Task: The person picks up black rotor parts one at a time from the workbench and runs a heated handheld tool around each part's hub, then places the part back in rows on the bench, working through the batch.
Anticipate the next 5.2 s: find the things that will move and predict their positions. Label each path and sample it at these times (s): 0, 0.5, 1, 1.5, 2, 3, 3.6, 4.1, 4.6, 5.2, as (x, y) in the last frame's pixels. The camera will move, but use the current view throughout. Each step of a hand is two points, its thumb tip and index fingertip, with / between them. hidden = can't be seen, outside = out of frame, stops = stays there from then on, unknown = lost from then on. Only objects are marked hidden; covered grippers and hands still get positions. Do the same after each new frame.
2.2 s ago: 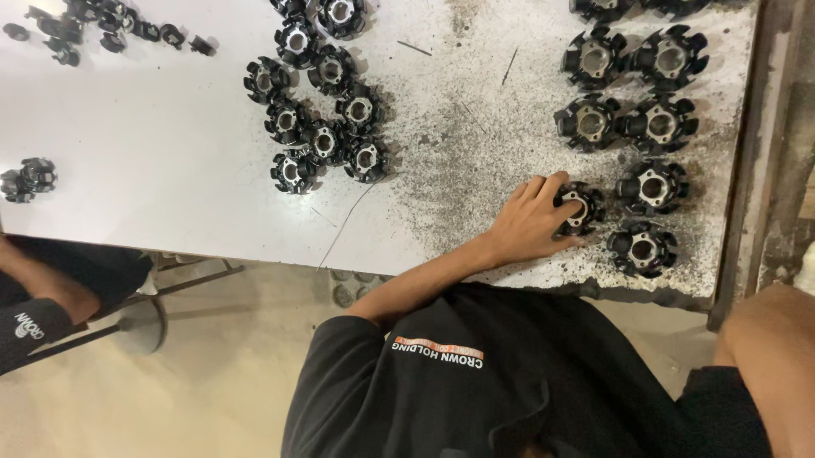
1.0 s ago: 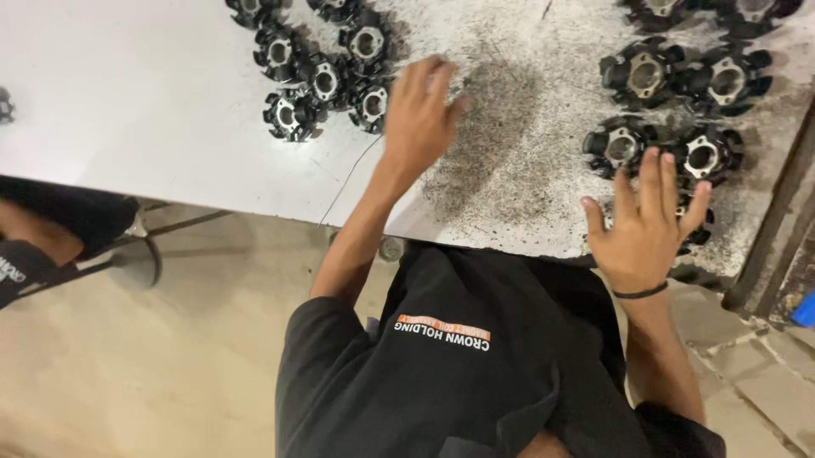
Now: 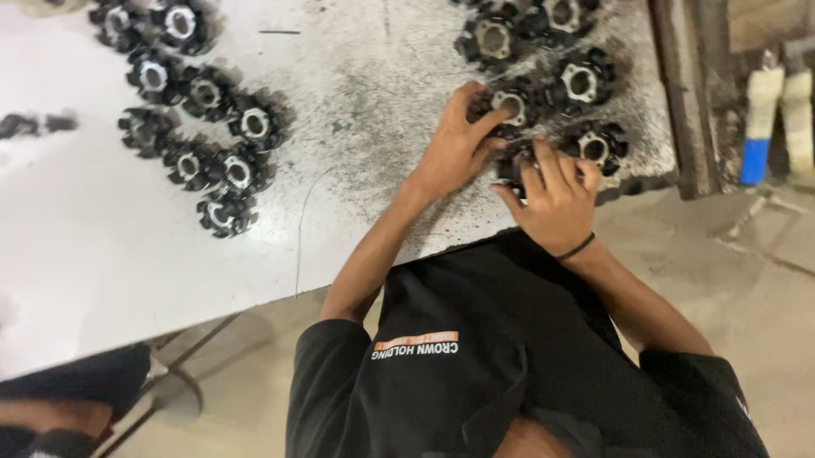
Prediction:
black rotor part: (256, 122) (334, 106) (401, 38) outside outside outside stops
black rotor part: (238, 170) (238, 170) (328, 134) (421, 72) outside outside stops
black rotor part: (181, 23) (181, 23) (181, 23) (181, 23) (181, 23) (435, 68) stops
black rotor part: (206, 93) (206, 93) (206, 93) (206, 93) (206, 93) (206, 93) (311, 115) (446, 134) (444, 130) (453, 129)
black rotor part: (154, 76) (154, 76) (154, 76) (154, 76) (154, 76) (154, 76) (154, 76) (154, 76) (172, 91) (374, 133)
left hand: (496, 142)/(499, 106) (326, 133)/(319, 112) (367, 142)/(343, 131) (411, 23)/outside outside (422, 36)/(417, 6) (356, 129)/(332, 115) (438, 97)/(433, 71) (223, 68)/(187, 58) (389, 149)/(364, 133)
right hand: (495, 191)/(522, 163) (416, 138)/(403, 109) (395, 74)/(405, 7) (434, 107)/(447, 75) (409, 46)/(430, 2) (440, 108)/(451, 81) (439, 101)/(443, 69) (455, 169)/(464, 139) (453, 155)/(460, 118) (466, 164)/(468, 129)

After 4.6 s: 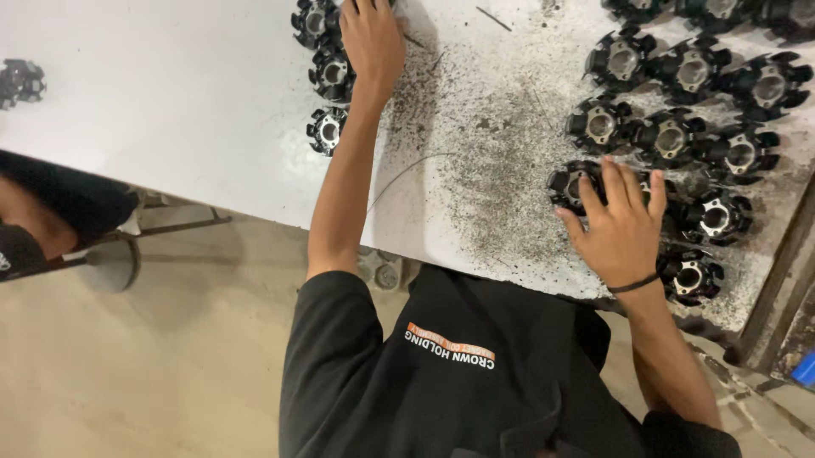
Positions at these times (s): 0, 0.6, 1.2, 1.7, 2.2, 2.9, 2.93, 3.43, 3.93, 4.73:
black rotor part: (365, 6) (509, 151) (560, 254) (568, 248) stops
black rotor part: (329, 131) (329, 131) (329, 131) (325, 133) (473, 157) (492, 61) (492, 61) (512, 30) outside outside
black rotor part: (334, 74) (334, 74) (334, 74) (334, 74) (332, 74) (468, 156) (476, 144) (506, 110) (542, 65) (549, 53)
black rotor part: outside outside outside outside outside outside outside outside (416, 1) (497, 122)
left hand: (413, 15)/outside (505, 170)/(493, 144) (549, 228)/(565, 203) (350, 146)/(329, 118) (375, 124)/(358, 94) (449, 145)/(460, 123) (453, 132)/(463, 111) (492, 63)/(499, 38) (560, 23)/outside (494, 159)/(501, 130)
right hand: (559, 211)/(586, 185) (562, 224)/(584, 197) (537, 282)/(560, 261) (515, 250)/(544, 232) (453, 186)/(469, 164) (469, 151)/(483, 131) (464, 172)/(479, 150) (490, 149)/(502, 122) (531, 99)/(551, 86) (542, 93)/(556, 73)

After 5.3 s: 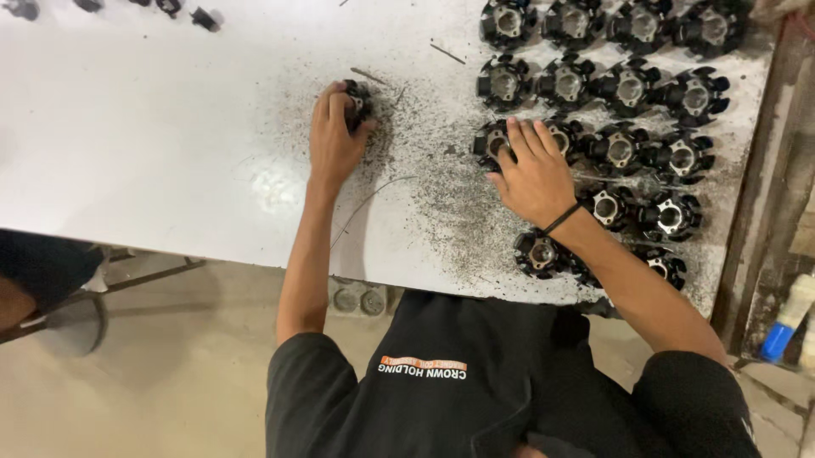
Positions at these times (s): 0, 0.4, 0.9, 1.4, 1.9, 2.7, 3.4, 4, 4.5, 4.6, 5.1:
black rotor part: (352, 106) (475, 215) (489, 203) (492, 212) stops
blue-handled soldering iron: (791, 312) (791, 312) (791, 312) (791, 312) (746, 311) (688, 321) (681, 414) (730, 411) (720, 368) (725, 364) (763, 333)
thin solder wire: (365, 201) (365, 201) (365, 201) (350, 218) (617, 341) (610, 316) (605, 299) (616, 272) (626, 249) (625, 254) (631, 226)
left hand: (371, 116)/(352, 106) (469, 241)/(469, 218) (485, 165)/(490, 136) (392, 170)/(394, 167) (625, 333)/(652, 339) (681, 345)/(697, 346) (593, 292)/(618, 285) (609, 299)/(629, 290) (606, 241)/(634, 233) (609, 246)/(631, 238) (622, 246)/(643, 238)
right hand: (493, 174)/(508, 149) (501, 176)/(509, 149) (469, 227)/(493, 204) (651, 265)/(670, 252) (726, 340)/(750, 349) (634, 365)/(681, 327) (682, 414)/(683, 397) (715, 402)/(726, 381) (714, 366)/(744, 358) (723, 357)/(751, 351) (731, 314)/(748, 299)

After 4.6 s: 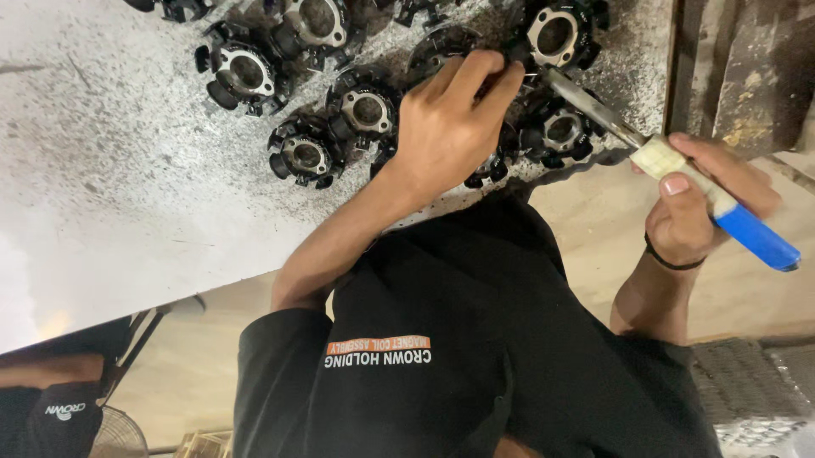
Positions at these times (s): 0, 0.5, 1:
blue-handled soldering iron: (683, 177) (709, 166) (725, 101)
thin solder wire: (527, 74) (518, 29) outside
left hand: (492, 87)/(513, 66) (501, 90)/(520, 72) outside
right hand: (677, 173)/(718, 149) (660, 151)/(690, 110) (720, 101)/(746, 57)

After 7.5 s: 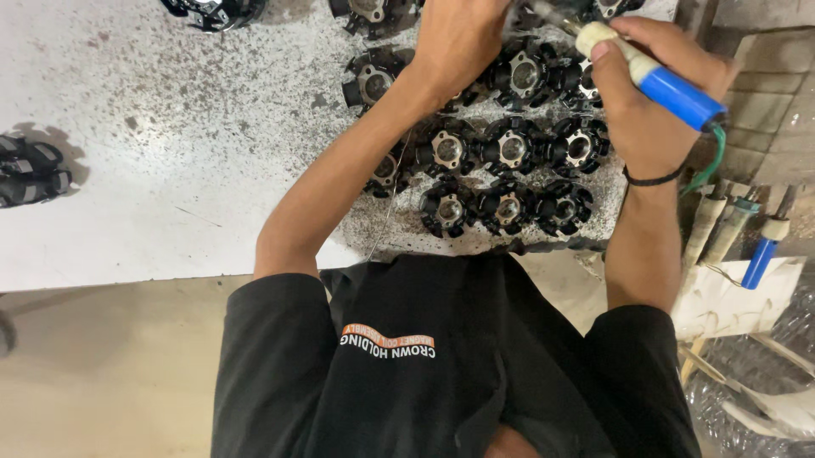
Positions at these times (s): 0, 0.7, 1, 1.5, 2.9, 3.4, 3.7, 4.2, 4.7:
blue-handled soldering iron: (624, 61) (625, 82) (661, 89) (603, 180) (579, 245) (580, 249) (586, 240) (556, 313) (553, 316)
right hand: (599, 44)/(616, 30) (614, 72)/(622, 48) (658, 80)/(664, 55) (602, 175)/(606, 153) (572, 242)/(584, 219) (569, 245)/(583, 222) (574, 234)/(588, 218) (555, 314)/(564, 295) (545, 309)/(559, 293)

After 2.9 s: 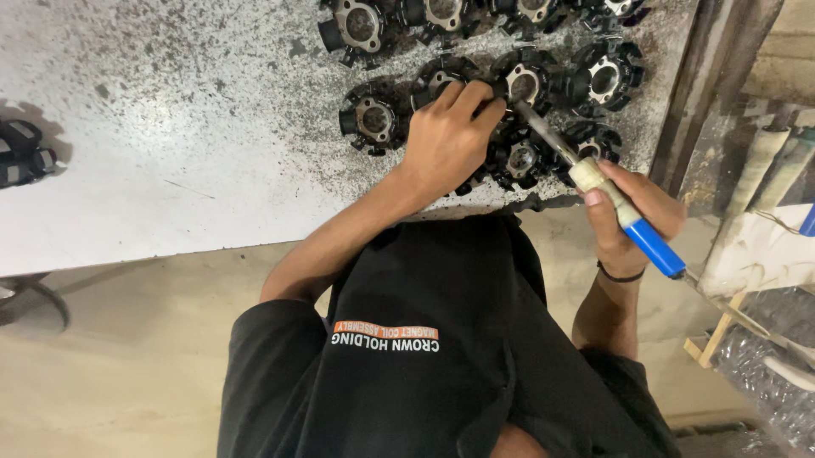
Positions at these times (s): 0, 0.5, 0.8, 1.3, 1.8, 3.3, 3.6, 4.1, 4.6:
blue-handled soldering iron: (605, 195) (607, 198) (613, 187) (579, 272) (575, 275) (535, 267) (516, 278) (561, 221) (559, 208)
left hand: (480, 123)/(497, 105) (484, 122)/(499, 105) (486, 114)/(500, 97) (469, 181)/(490, 166) (479, 178)/(494, 164) (427, 187)/(434, 173) (432, 193)/(441, 173) (381, 142)/(395, 124) (418, 136)/(428, 113)
right hand: (597, 192)/(612, 164) (593, 194)/(610, 167) (599, 181)/(617, 161) (578, 273)/(588, 252) (567, 268)/(582, 249) (531, 267)/(544, 247) (506, 268)/(521, 252) (566, 235)/(574, 205) (557, 210)/(568, 186)

